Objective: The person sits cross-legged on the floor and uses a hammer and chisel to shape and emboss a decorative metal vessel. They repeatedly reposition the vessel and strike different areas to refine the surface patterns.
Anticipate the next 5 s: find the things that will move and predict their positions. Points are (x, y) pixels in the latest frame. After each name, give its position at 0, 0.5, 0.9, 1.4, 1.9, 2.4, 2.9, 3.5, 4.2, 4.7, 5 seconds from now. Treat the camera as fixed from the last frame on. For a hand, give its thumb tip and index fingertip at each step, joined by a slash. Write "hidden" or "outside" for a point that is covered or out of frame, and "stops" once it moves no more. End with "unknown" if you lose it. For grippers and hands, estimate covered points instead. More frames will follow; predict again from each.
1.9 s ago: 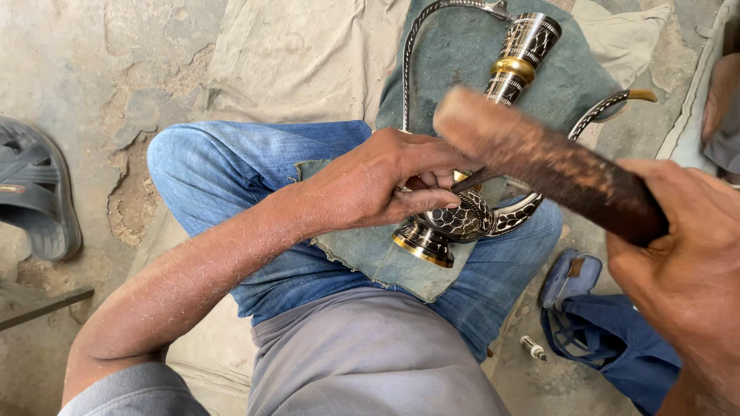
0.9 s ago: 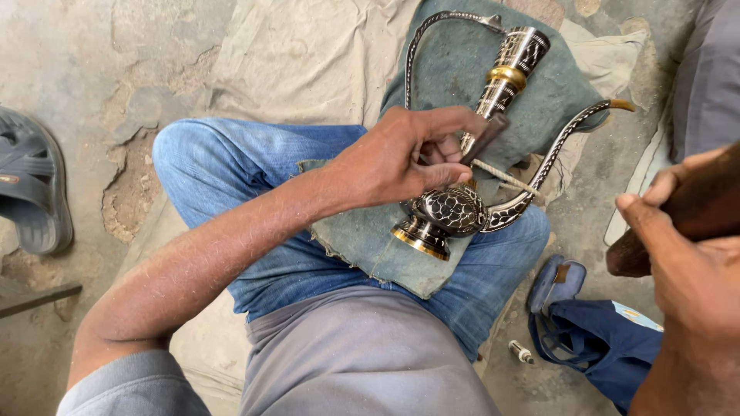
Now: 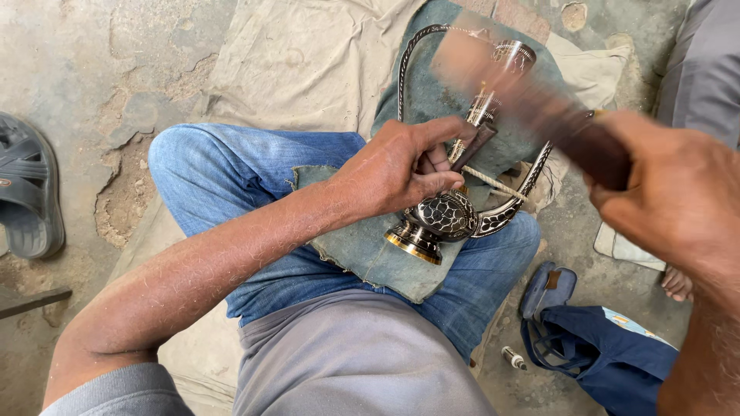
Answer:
wooden mallet stick: (538, 110) (544, 113) (589, 154) (601, 159) (671, 191) (596, 200) (622, 246) (667, 137) (685, 120) (619, 150) (661, 144)
dark metal chisel: (473, 147) (478, 151) (483, 153) (482, 158) (484, 163) (482, 172) (490, 160) (484, 153) (481, 152) (484, 156) (487, 159)
left hand: (459, 185)/(478, 134) (463, 189)/(484, 135) (464, 187)/(486, 136) (463, 190)/(487, 140) (464, 194)/(491, 147) (461, 197)/(496, 147) (473, 193)/(488, 148) (471, 187)/(487, 138) (468, 187)/(480, 138) (469, 191)/(485, 140) (468, 193)/(491, 140)
right hand: (585, 174)/(589, 143) (579, 186)/(587, 150) (612, 214)/(612, 182) (609, 228)/(626, 209) (604, 233)/(627, 212) (602, 255)/(623, 239) (535, 261)/(555, 247) (610, 220)/(628, 164) (618, 200)/(638, 177) (616, 211)/(640, 230) (618, 228)/(640, 241)

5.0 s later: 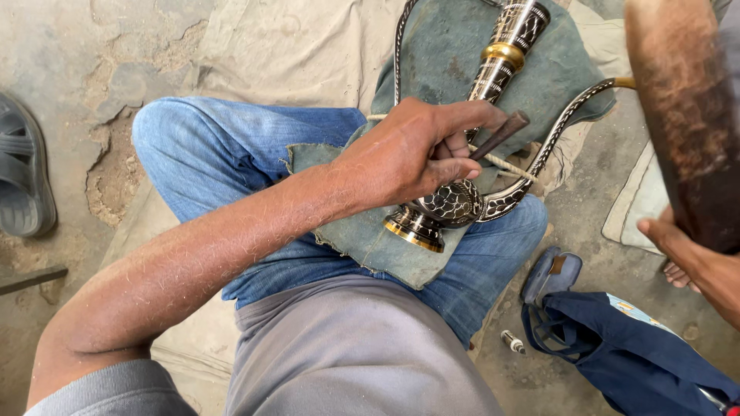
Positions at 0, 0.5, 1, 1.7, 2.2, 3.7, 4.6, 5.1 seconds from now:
wooden mallet stick: (688, 121) (640, 168) (688, 166) (694, 175) (622, 262) (606, 287) (678, 160) (674, 223)
dark metal chisel: (498, 138) (502, 146) (508, 151) (509, 157) (504, 146) (497, 175) (503, 193) (506, 195)
left hand: (476, 175)/(503, 115) (479, 178)/(513, 126) (480, 184)/(520, 131) (479, 183)/(528, 134) (479, 173)/(507, 127) (474, 207)/(495, 164) (477, 217)/(515, 170) (477, 217)/(522, 172)
right hand: (633, 213)/(655, 226) (628, 245)/(648, 247) (629, 262)/(639, 265) (649, 257)/(655, 247) (505, 247)/(557, 217) (489, 244)/(528, 229) (619, 248)/(633, 227) (608, 232)/(624, 215)

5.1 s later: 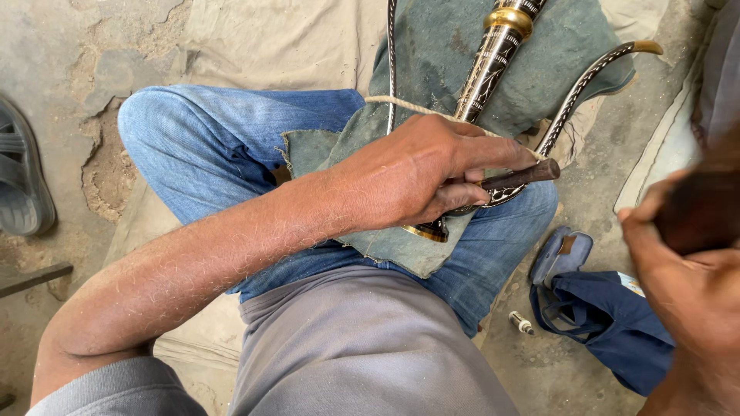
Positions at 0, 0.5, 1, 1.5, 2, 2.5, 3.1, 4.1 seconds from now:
wooden mallet stick: (705, 202) (713, 208) (701, 222) (705, 257) (632, 231) (701, 223) (695, 147) (674, 129)
dark metal chisel: (519, 178) (520, 180) (521, 186) (521, 190) (515, 190) (511, 179) (507, 174) (504, 171)
left hand: (488, 203)/(537, 152) (490, 206)/(540, 159) (490, 207)/(542, 165) (488, 215)/(544, 176) (487, 211)/(540, 172) (481, 201)/(530, 161) (479, 202)/(521, 153) (469, 197)/(517, 145)
right hand: (630, 213)/(649, 194) (620, 226)/(655, 193) (641, 288)/(670, 280) (629, 282)/(669, 274) (629, 267)/(649, 257) (637, 257)/(653, 253) (626, 238)/(643, 240) (627, 210)/(656, 188)

